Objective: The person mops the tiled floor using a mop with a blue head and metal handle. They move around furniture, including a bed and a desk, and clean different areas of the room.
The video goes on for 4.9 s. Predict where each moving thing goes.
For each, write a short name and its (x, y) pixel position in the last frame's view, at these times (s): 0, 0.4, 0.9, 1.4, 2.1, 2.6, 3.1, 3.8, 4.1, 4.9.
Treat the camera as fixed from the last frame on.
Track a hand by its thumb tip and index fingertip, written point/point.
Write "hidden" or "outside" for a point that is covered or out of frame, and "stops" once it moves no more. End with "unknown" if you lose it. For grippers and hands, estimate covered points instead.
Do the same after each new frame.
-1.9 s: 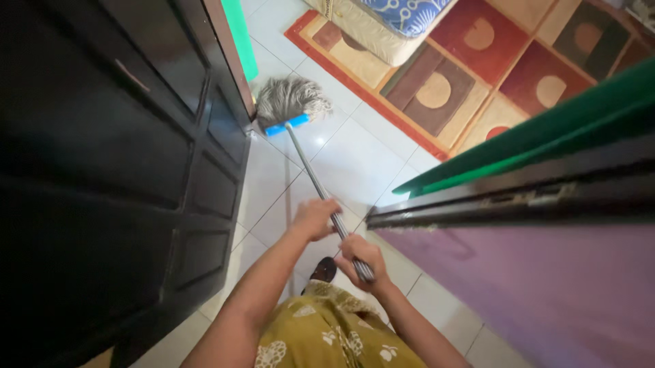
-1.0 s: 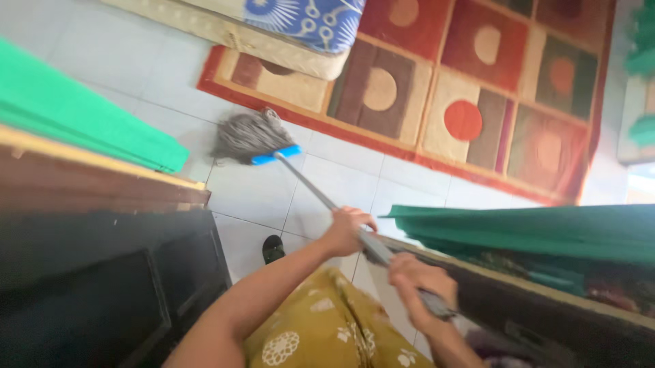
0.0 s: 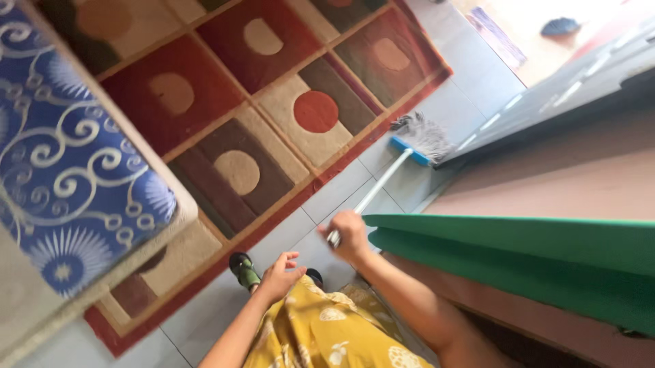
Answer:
mop with blue head and metal handle: (383, 181) (342, 158) (422, 77) (448, 48) outside outside outside outside outside outside
left hand: (303, 268)/(294, 253) (291, 200)/(288, 191) (312, 156)/(309, 150) (427, 116)/(425, 110) (508, 50)/(507, 46) outside outside outside outside outside
right hand: (319, 226)/(334, 231) (247, 220)/(268, 220) (350, 103)/(360, 108) (442, 44)/(449, 61) outside outside outside outside outside outside

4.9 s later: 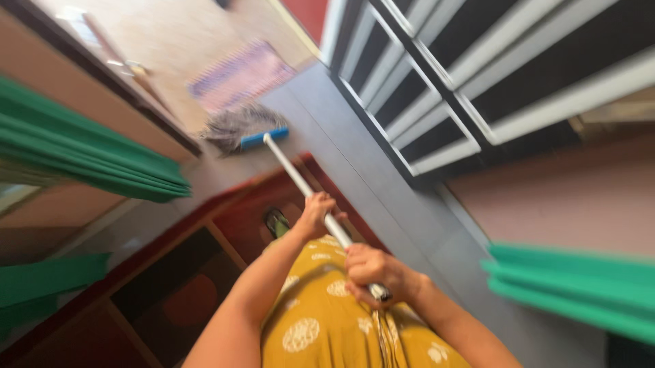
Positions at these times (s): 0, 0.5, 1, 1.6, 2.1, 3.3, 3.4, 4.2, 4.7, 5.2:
mop with blue head and metal handle: (293, 173) (455, 293) (496, 320) (379, 124) (371, 131) (125, 236) (82, 259) (177, 106) outside outside
left hand: (346, 218)/(332, 216) (424, 352)/(422, 342) (434, 338)/(434, 320) (356, 167)/(350, 164) (373, 212)/(370, 204) (220, 217)/(217, 229) (186, 231)/(181, 244) (281, 118)/(269, 132) (236, 8)/(227, 16) (225, 27)/(221, 27)
right hand: (352, 286)/(366, 287) outside (426, 331)/(440, 344) (371, 202)/(380, 203) (404, 205)/(415, 219) (217, 260)/(237, 251) (175, 268)/(191, 254) (228, 70)/(259, 70) outside (199, 0)/outside

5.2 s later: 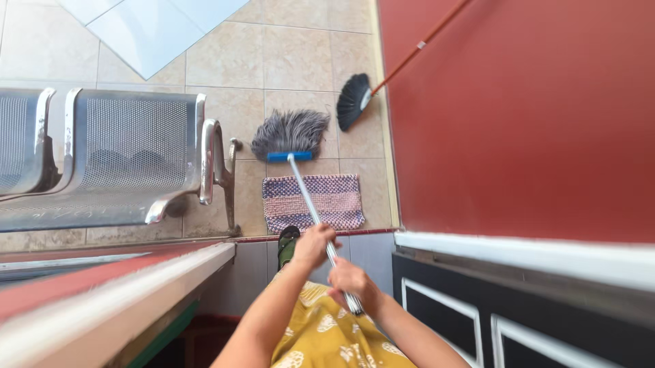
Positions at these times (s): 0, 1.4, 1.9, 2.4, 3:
mop with blue head and metal handle: (304, 191) (406, 186) (383, 135) (315, 78) (312, 44)
left hand: (333, 242)/(329, 237) (428, 253)/(423, 249) (419, 188)/(408, 191) (364, 117)/(362, 115) (346, 64)/(338, 65)
right hand: (325, 281)/(338, 286) (493, 242)/(487, 253) (462, 178)/(468, 189) (397, 121)/(402, 118) (385, 55)/(390, 47)

